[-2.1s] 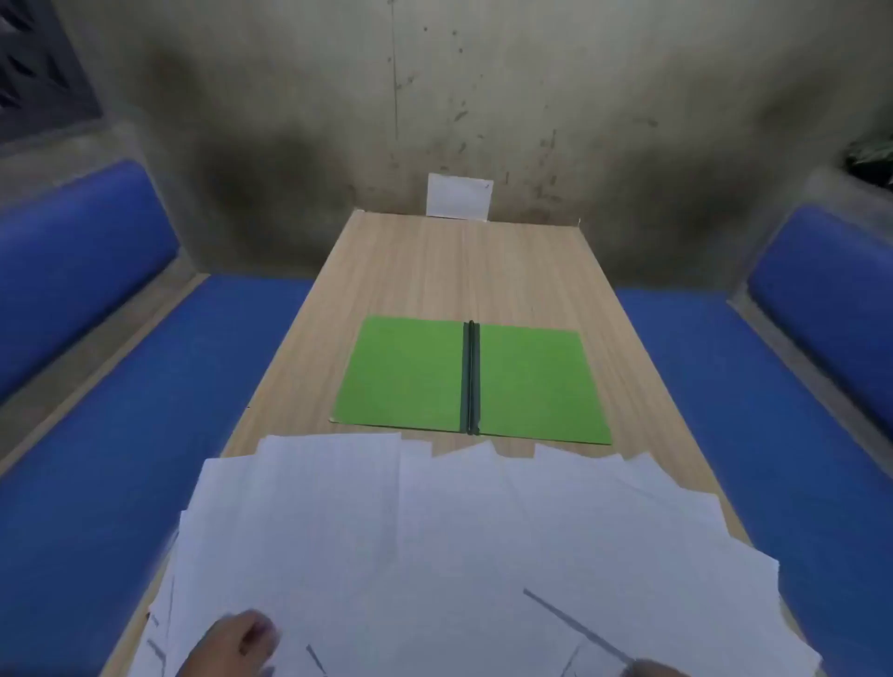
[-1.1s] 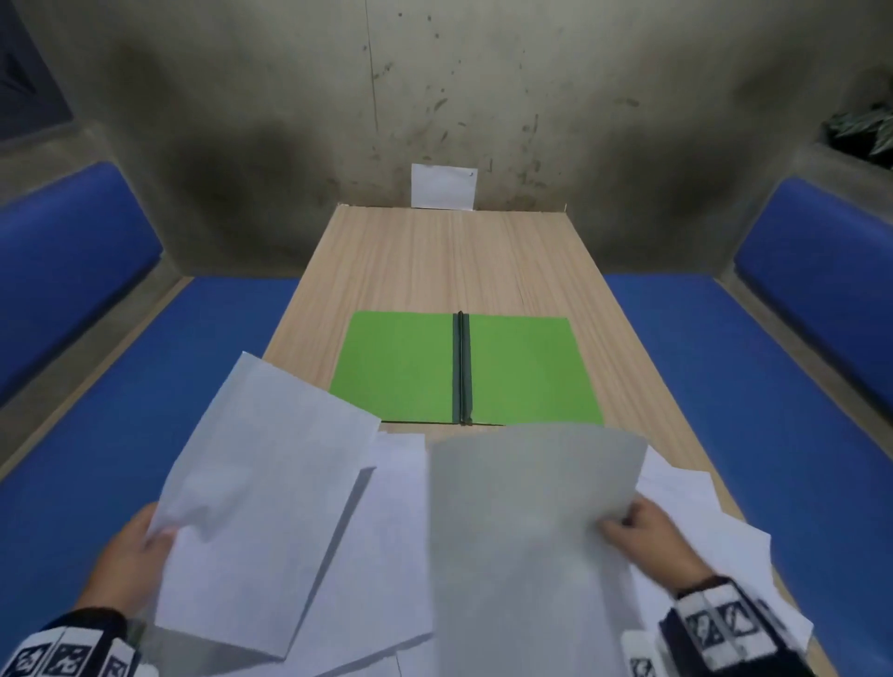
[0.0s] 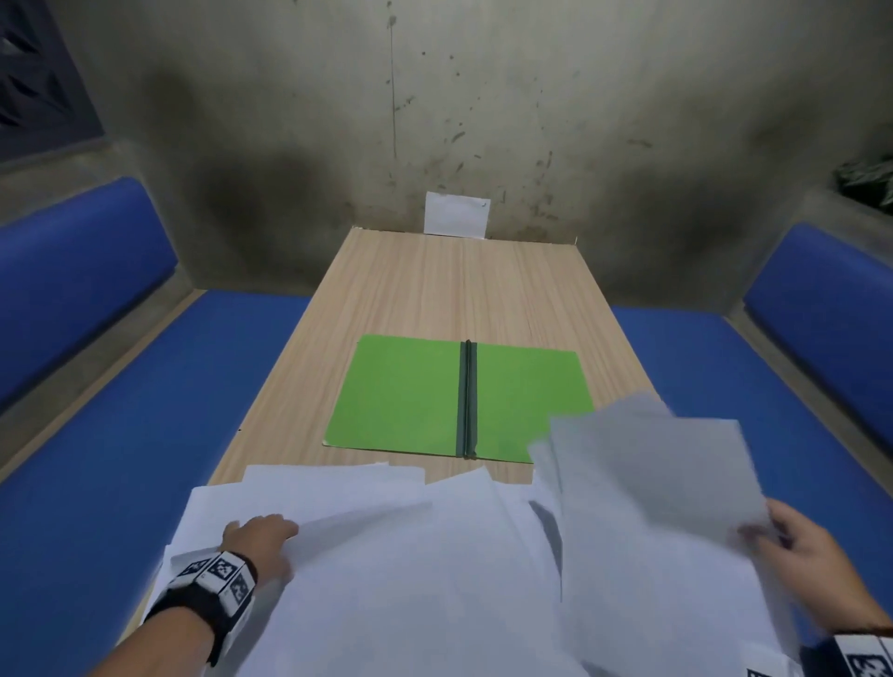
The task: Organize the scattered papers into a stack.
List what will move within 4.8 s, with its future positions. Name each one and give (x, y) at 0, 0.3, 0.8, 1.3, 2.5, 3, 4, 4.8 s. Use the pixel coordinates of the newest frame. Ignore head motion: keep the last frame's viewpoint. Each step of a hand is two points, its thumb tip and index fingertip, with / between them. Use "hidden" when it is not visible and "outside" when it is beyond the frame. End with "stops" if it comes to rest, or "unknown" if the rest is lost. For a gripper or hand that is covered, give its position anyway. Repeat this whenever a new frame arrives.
stack of white paper sheets: (488, 565) (462, 557) (330, 460) (455, 531) (460, 614) (465, 620) (374, 570) (374, 560)
left hand: (286, 559)/(300, 526) (257, 537)/(274, 484) (255, 496)/(264, 481) (377, 552)/(368, 529) (381, 536)/(386, 528) (409, 581)/(412, 560) (313, 593)/(312, 602) (329, 531)/(334, 512)
right hand: (744, 535)/(725, 519) (639, 555)/(631, 542) (527, 605)/(525, 580) (537, 524)/(523, 514) (556, 499)/(542, 543) (528, 614)/(538, 610) (664, 638)/(726, 617) (677, 656)/(717, 636)

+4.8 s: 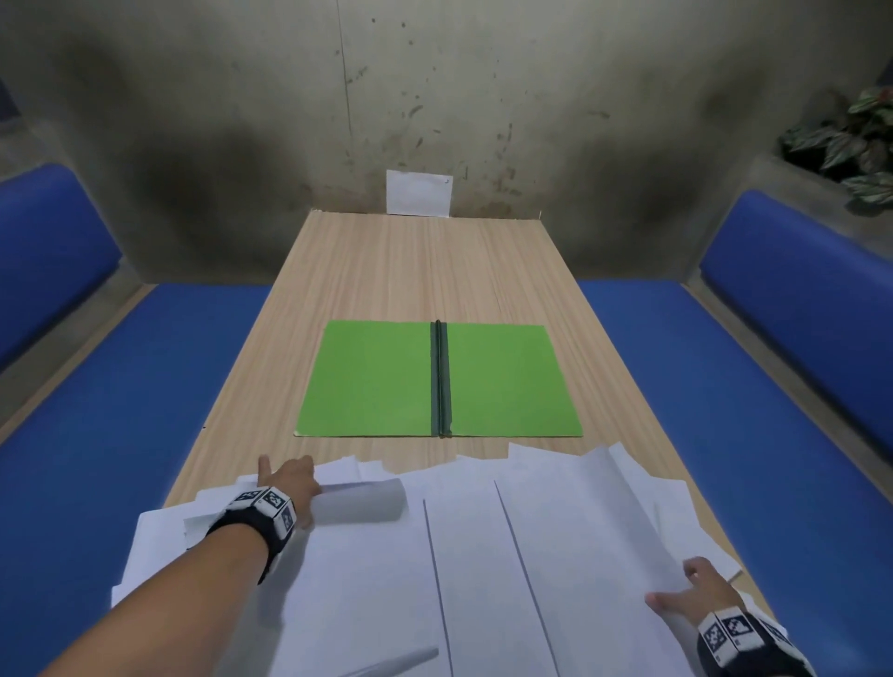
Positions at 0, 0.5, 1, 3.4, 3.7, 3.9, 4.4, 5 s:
stack of white paper sheets: (356, 544) (331, 489) (361, 453) (395, 364) (459, 539) (452, 571) (362, 507) (460, 515)
left hand: (306, 521)/(311, 502) (318, 429)/(327, 416) (335, 400)/(356, 345) (310, 353)/(309, 335) (370, 527)/(376, 508) (381, 555)/(377, 529) (292, 487)/(285, 463) (381, 485)/(396, 473)
right hand: (648, 602)/(683, 580) (638, 613)/(683, 603) (659, 632)/(695, 637) (542, 541)/(530, 525) (538, 523)/(511, 525) (559, 517)/(513, 530) (648, 484)/(654, 474) (552, 454)/(525, 462)

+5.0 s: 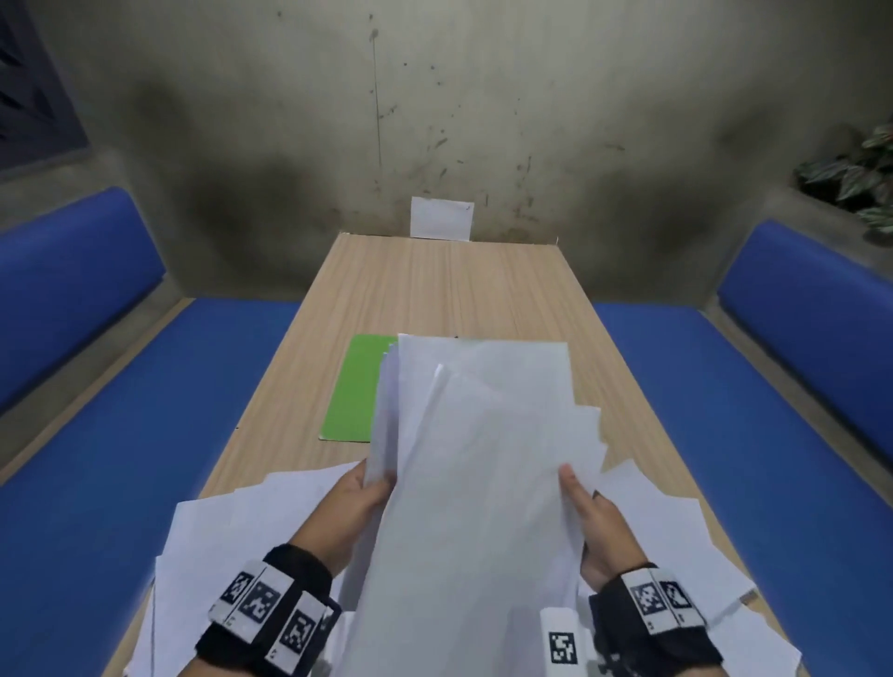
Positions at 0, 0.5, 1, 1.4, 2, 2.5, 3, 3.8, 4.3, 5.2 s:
stack of white paper sheets: (474, 510) (473, 511) (467, 542) (466, 529) (498, 512) (550, 604) (552, 604) (549, 608) (548, 605) (558, 530)
left hand: (403, 477)/(416, 468) (368, 449)/(411, 458) (403, 489)/(401, 453) (411, 520)/(408, 491) (399, 516)/(397, 510) (238, 639)/(150, 622) (263, 522)/(275, 512) (281, 553)/(265, 555) (268, 588)/(265, 569) (289, 445)/(311, 418)
right hand: (561, 454)/(537, 466) (520, 500)/(528, 487) (585, 458)/(548, 443) (540, 492)/(525, 475) (549, 514)/(551, 513) (597, 613)/(610, 606) (600, 618)/(614, 611) (599, 614)/(614, 610) (599, 617)/(614, 611) (588, 519)/(581, 506)

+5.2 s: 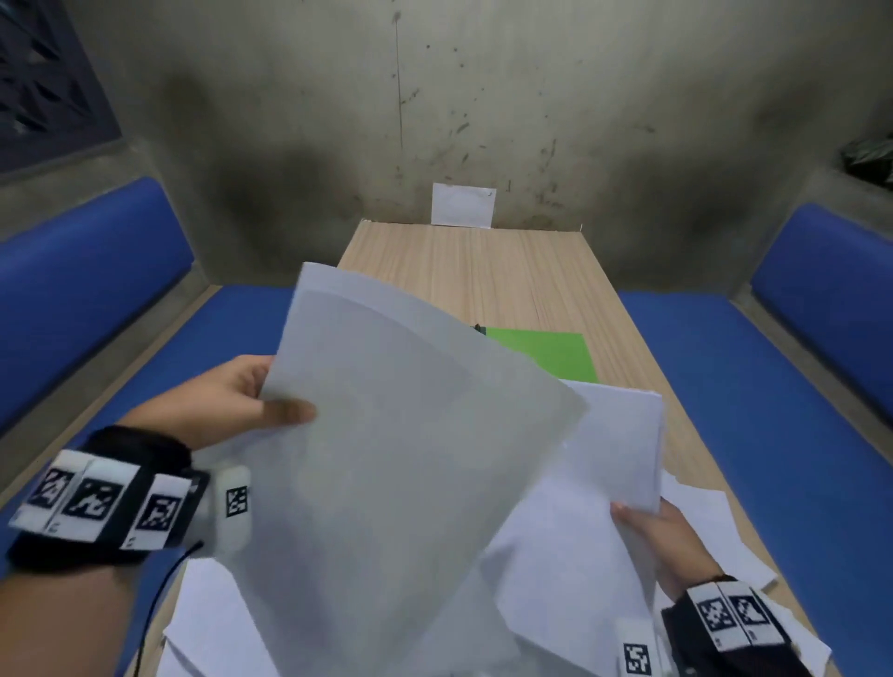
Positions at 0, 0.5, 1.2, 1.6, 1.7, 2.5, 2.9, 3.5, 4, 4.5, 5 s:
stack of white paper sheets: (579, 516) (491, 551) (429, 486) (469, 534) (478, 549) (452, 522) (492, 507) (460, 577) (472, 489) (466, 503) (464, 508)
left hand: (320, 423)/(338, 399) (438, 469)/(448, 449) (344, 423)/(363, 402) (419, 482)/(416, 461) (436, 478)/(435, 468) (385, 455)/(387, 447) (426, 423)/(421, 414) (382, 548)/(379, 544) (407, 511)/(401, 482) (426, 489)/(419, 438) (369, 418)/(387, 423)
right hand: (611, 507)/(604, 494) (545, 563)/(530, 571) (537, 598)/(547, 601) (572, 545)/(546, 561) (615, 531)/(559, 553) (530, 574)/(528, 554) (512, 611)/(524, 573) (533, 566)/(542, 569) (536, 540)/(539, 503) (574, 466)/(543, 441) (564, 422)/(560, 435)

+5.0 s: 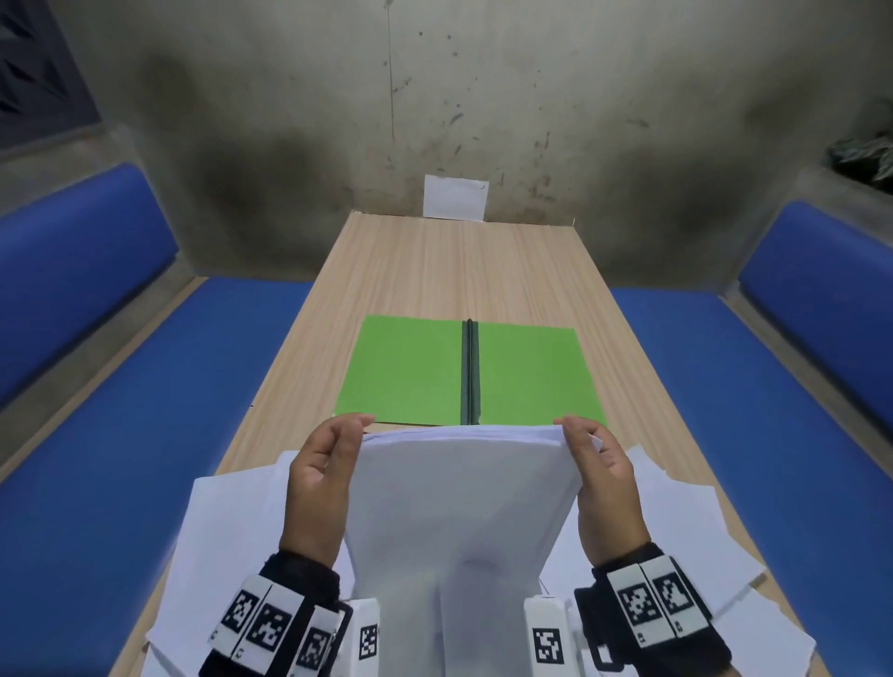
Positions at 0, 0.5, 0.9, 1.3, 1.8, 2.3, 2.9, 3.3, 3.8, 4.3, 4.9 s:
stack of white paper sheets: (458, 510) (470, 500) (423, 467) (367, 518) (382, 553) (463, 573) (485, 512) (470, 514) (397, 502) (382, 558) (391, 557)
left hand: (361, 418)/(379, 423) (419, 531)/(420, 507) (382, 478)/(369, 491) (318, 517)/(310, 516) (330, 556)/(320, 554) (409, 573)/(398, 569) (420, 510)/(399, 481) (428, 548)/(411, 520) (345, 505)/(333, 507) (322, 573)/(315, 578) (336, 571)/(324, 568)
right hand: (560, 422)/(555, 434) (508, 525)/(512, 502) (585, 553)/(598, 548) (660, 606)/(692, 624) (603, 587)/(601, 589) (580, 600)/(557, 587) (539, 546)/(545, 511) (509, 555)/(512, 527) (631, 569)/(672, 529) (694, 582)/(693, 589) (645, 573)/(652, 574)

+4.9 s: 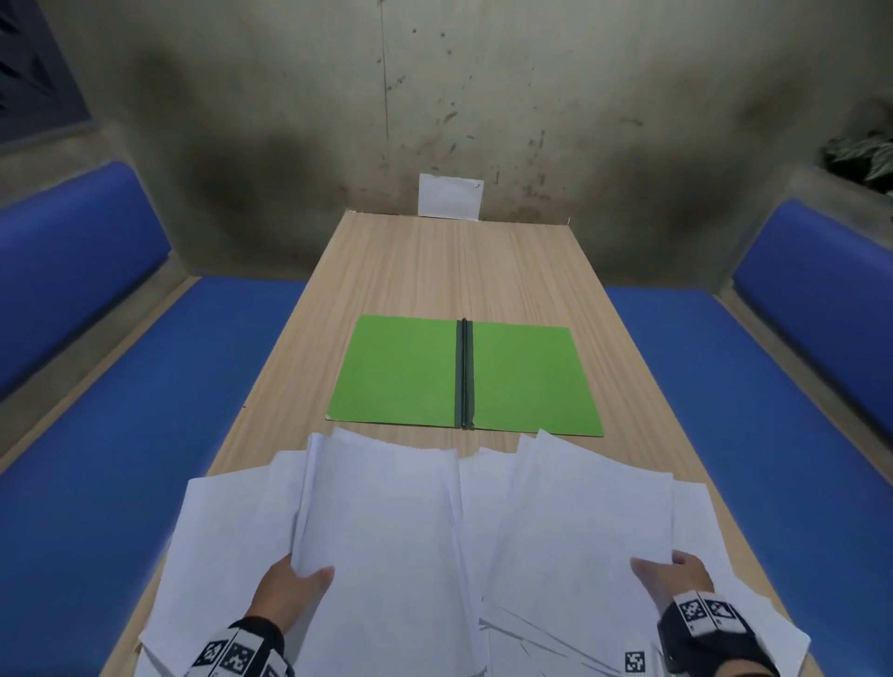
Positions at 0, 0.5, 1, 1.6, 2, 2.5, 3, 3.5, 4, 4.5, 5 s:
stack of white paper sheets: (384, 558) (385, 551) (363, 409) (441, 552) (412, 542) (318, 508) (470, 503) (472, 490) (462, 527) stops
left hand: (328, 574)/(315, 570) (326, 542)/(319, 510) (306, 439)/(299, 427) (390, 567)/(362, 565) (345, 543)/(338, 523) (255, 510)/(257, 497) (404, 508)/(400, 491) (418, 517)/(408, 492) (372, 469)/(378, 432) (352, 436)/(358, 434) (401, 530)/(389, 469)
right hand: (638, 573)/(646, 573) (642, 579)/(642, 576) (609, 572)/(607, 575) (551, 544)/(508, 563) (514, 569)/(530, 581) (603, 450)/(611, 445) (558, 474)/(551, 450) (534, 499)/(526, 468) (598, 426)/(537, 432) (563, 440)/(547, 455) (513, 531)/(508, 494)

